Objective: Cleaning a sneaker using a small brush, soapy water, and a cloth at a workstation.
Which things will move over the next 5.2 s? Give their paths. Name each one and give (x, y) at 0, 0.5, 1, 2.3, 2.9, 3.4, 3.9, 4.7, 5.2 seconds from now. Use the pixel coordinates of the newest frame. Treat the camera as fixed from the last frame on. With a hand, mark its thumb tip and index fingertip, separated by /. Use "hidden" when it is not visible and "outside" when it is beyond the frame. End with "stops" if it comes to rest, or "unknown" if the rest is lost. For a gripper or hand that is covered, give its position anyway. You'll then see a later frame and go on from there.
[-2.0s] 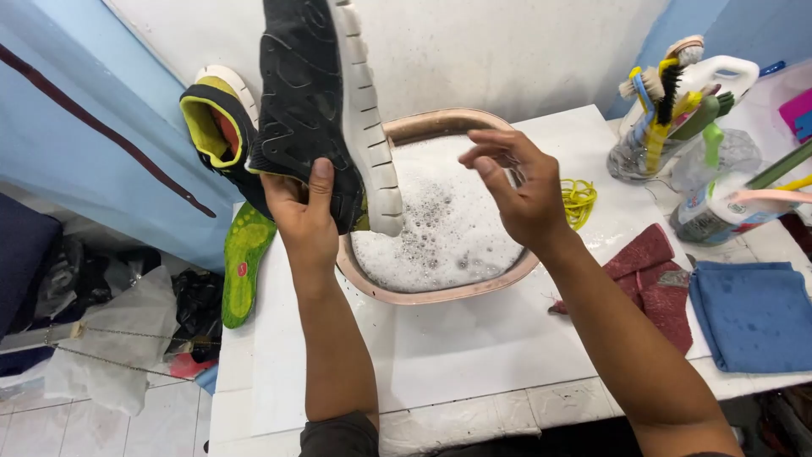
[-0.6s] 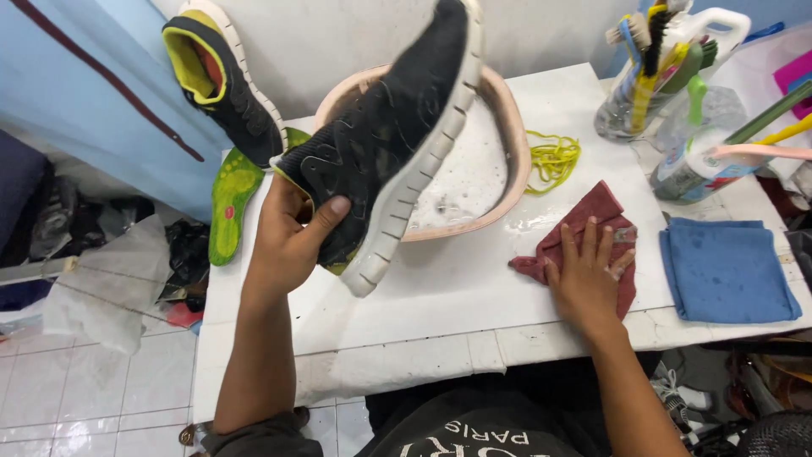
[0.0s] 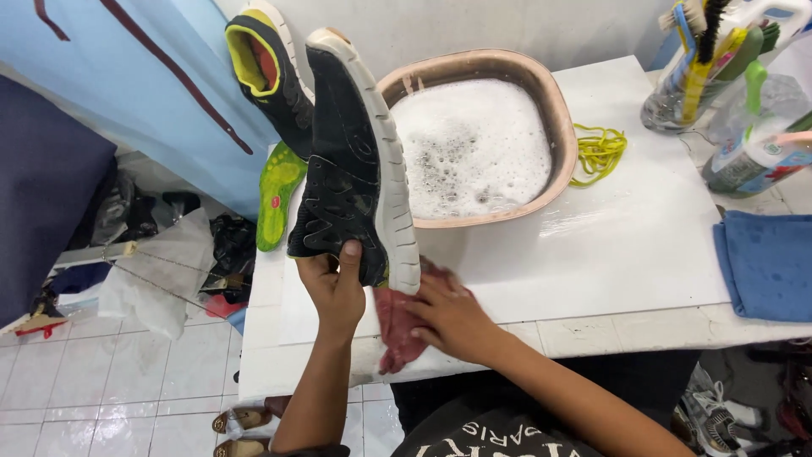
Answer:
black sneaker with white sole: (355, 171) (435, 251) (473, 257) (527, 248) (510, 257) (497, 269) (504, 263) (505, 258) (511, 253)
dark red cloth: (412, 315) (508, 312) (529, 332) (531, 307) stops
pink long-handled brush: (794, 137) (794, 137) (794, 137) (794, 137) (794, 137) outside outside outside hidden
left hand: (351, 239)/(333, 229) (422, 296)/(414, 290) (450, 292)/(440, 285) (483, 246)/(470, 241) (462, 267)/(456, 256) (438, 273)/(427, 268) (448, 270)/(439, 269) (439, 265)/(439, 262) (436, 256)/(436, 263)
right hand: (412, 336)/(405, 309) (551, 280)/(544, 259) (534, 287)/(535, 289) (608, 214)/(606, 208) (622, 263)/(623, 255) outside outside outside unknown

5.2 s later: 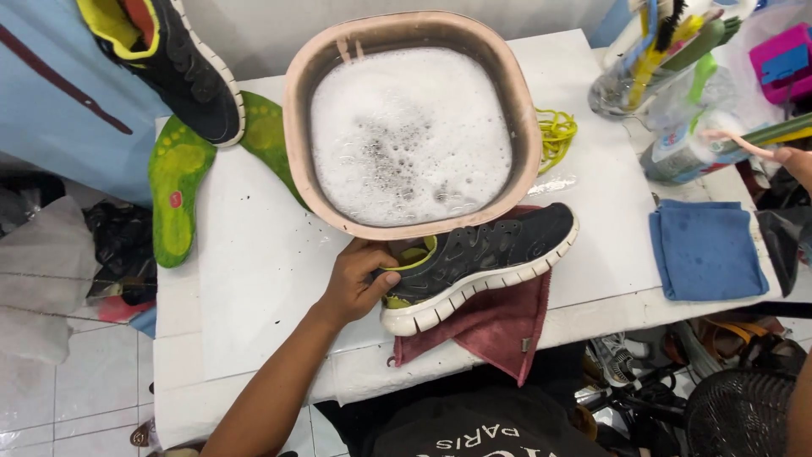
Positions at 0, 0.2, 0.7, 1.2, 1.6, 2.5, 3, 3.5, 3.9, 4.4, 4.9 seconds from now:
pink long-handled brush: hidden hidden hidden (792, 143) (790, 153) (806, 157) (795, 154) (806, 162) outside (594, 283) (548, 291)
left hand: (397, 271)/(396, 275) (396, 266)/(395, 273) (401, 267)/(416, 257) (400, 269)/(411, 259) (396, 268)/(407, 260) (391, 266)/(407, 259) (391, 265)/(405, 261) (415, 285)/(393, 283) (413, 282)/(405, 268) (424, 280)/(406, 292) (425, 288)/(415, 298)

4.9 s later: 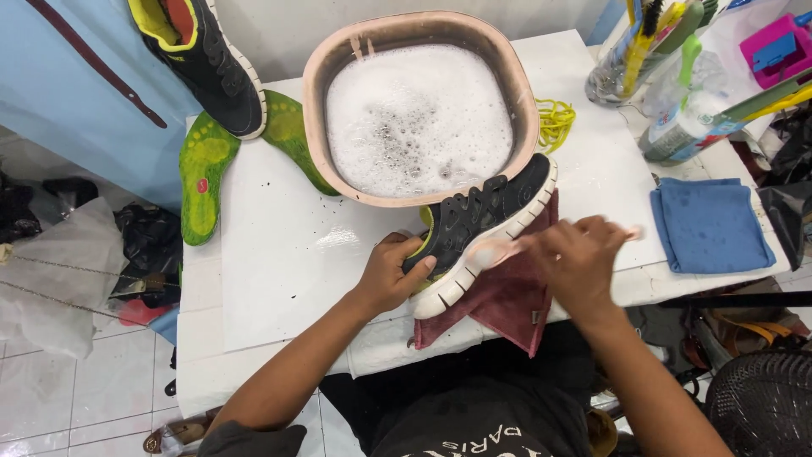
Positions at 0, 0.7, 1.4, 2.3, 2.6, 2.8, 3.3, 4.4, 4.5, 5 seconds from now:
black sneaker with white sole: (482, 228) (481, 225) (484, 229) (439, 242) (437, 245) (433, 244) (439, 239) (454, 256) stops
dark red cloth: (505, 294) (505, 294) (505, 294) (466, 292) (465, 294) (463, 294) (461, 292) (480, 293) stops
pink long-handled brush: (548, 242) (536, 251) (547, 238) (521, 326) (541, 345) (552, 327) (444, 369) (504, 288) (530, 269) (483, 304)
left hand: (435, 255)/(425, 267) (430, 251)/(427, 261) (439, 255)/(438, 248) (387, 268)/(385, 263) (386, 270)/(383, 262) (383, 266)/(383, 253) (385, 260)/(385, 252) (394, 284)/(392, 268) (394, 286)/(395, 274) (398, 283)/(400, 282)
right hand: (513, 246)/(532, 254) (511, 249)/(528, 251) (495, 258)/(525, 244) (490, 337)/(515, 325) (522, 356)/(535, 343) (534, 342)/(539, 329) (447, 357)/(452, 362) (479, 284)/(498, 282) (489, 271)/(511, 269) (456, 296)/(478, 298)

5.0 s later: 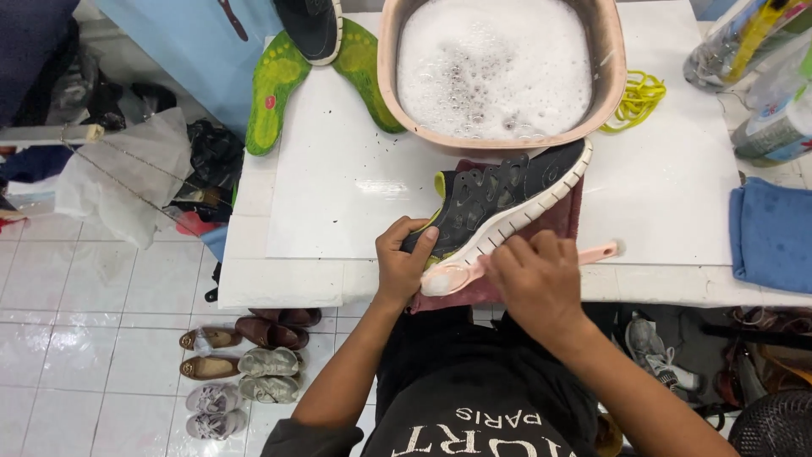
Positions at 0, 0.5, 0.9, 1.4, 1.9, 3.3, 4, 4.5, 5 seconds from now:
black sneaker with white sole: (499, 211) (498, 206) (510, 204) (530, 187) (540, 193) (529, 187) (527, 189) (528, 182) (532, 177)
pink long-handled brush: (518, 265) (561, 265) (615, 222) (679, 214) (626, 226) (652, 190) (700, 162) (656, 178) (699, 158)
left hand: (437, 225)/(439, 226) (434, 215)/(436, 215) (449, 219)/(443, 214) (467, 195)/(459, 192) (481, 199)/(480, 172) (506, 213)/(468, 211) (499, 217)/(465, 210) (521, 207)/(477, 201) (523, 202)/(480, 198)
right hand: (492, 251)/(513, 259) (521, 262)/(549, 267) (535, 229)/(581, 229) (582, 215)/(639, 215) (547, 220)/(603, 229) (598, 188)/(647, 185) (623, 168)/(670, 169) (605, 176)/(632, 173) (619, 161)/(661, 165)

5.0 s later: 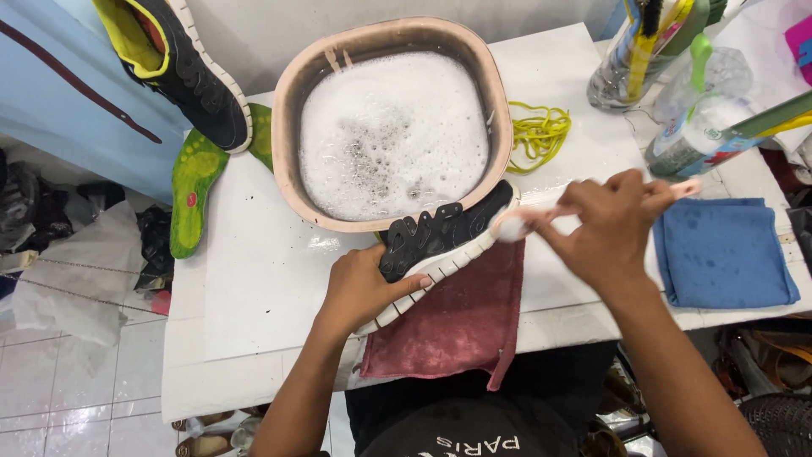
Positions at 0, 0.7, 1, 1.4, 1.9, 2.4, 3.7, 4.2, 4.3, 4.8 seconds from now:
pink long-handled brush: (594, 207) (595, 186) (600, 187) (551, 226) (572, 210) (541, 234) (588, 226) (553, 251) (569, 257) (460, 346)
left hand: (433, 279)/(390, 280) (430, 287)/(391, 287) (429, 285)/(388, 287) (430, 289)/(390, 290) (430, 286)/(388, 287) (429, 286)/(397, 284) (428, 287)/(392, 293) (415, 263)/(386, 286) (415, 263)/(390, 287) (398, 256)/(397, 277)
right hand: (521, 219)/(563, 216) (517, 217)/(555, 209) (526, 202)/(563, 196) (504, 225)/(544, 218) (523, 213)/(564, 206) (488, 250)/(534, 241) (506, 235)/(556, 234) (471, 258)/(526, 254) (481, 254)/(538, 256) (452, 336)/(433, 322)

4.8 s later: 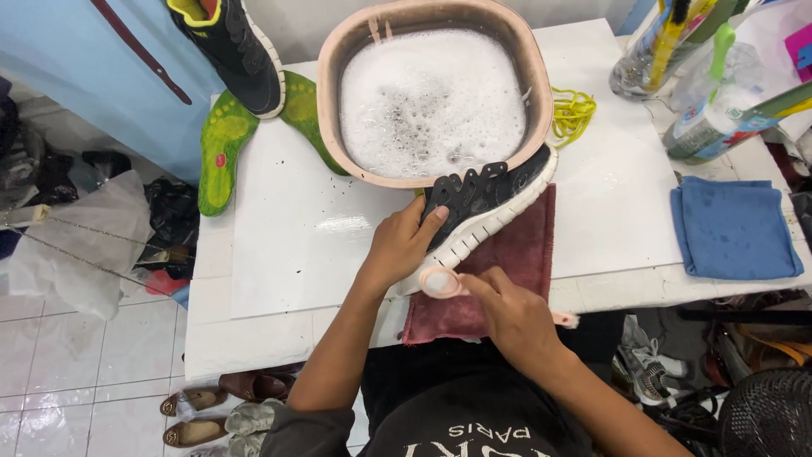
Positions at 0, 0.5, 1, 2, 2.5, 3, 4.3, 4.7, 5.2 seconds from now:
black sneaker with white sole: (480, 213) (473, 210) (481, 218) (480, 222) (478, 217) (481, 219) (480, 220) (488, 230) (477, 259)
pink long-handled brush: (495, 300) (515, 297) (514, 305) (520, 318) (532, 298) (533, 295) (530, 289) (553, 268) (532, 286)
left hand: (440, 209)/(433, 233) (442, 215)/(419, 232) (438, 226)/(427, 246) (434, 231)/(430, 249) (433, 230)/(430, 247) (434, 231)/(430, 248) (442, 238)/(432, 257) (464, 233)/(456, 253) (478, 267)/(480, 243)
right hand: (487, 290)/(468, 277) (487, 286)/(470, 262) (485, 297)/(468, 271) (497, 305)/(473, 282) (505, 290)/(482, 269) (499, 286)/(479, 270) (517, 275)/(499, 260) (534, 273)/(512, 267) (518, 296)/(506, 294)

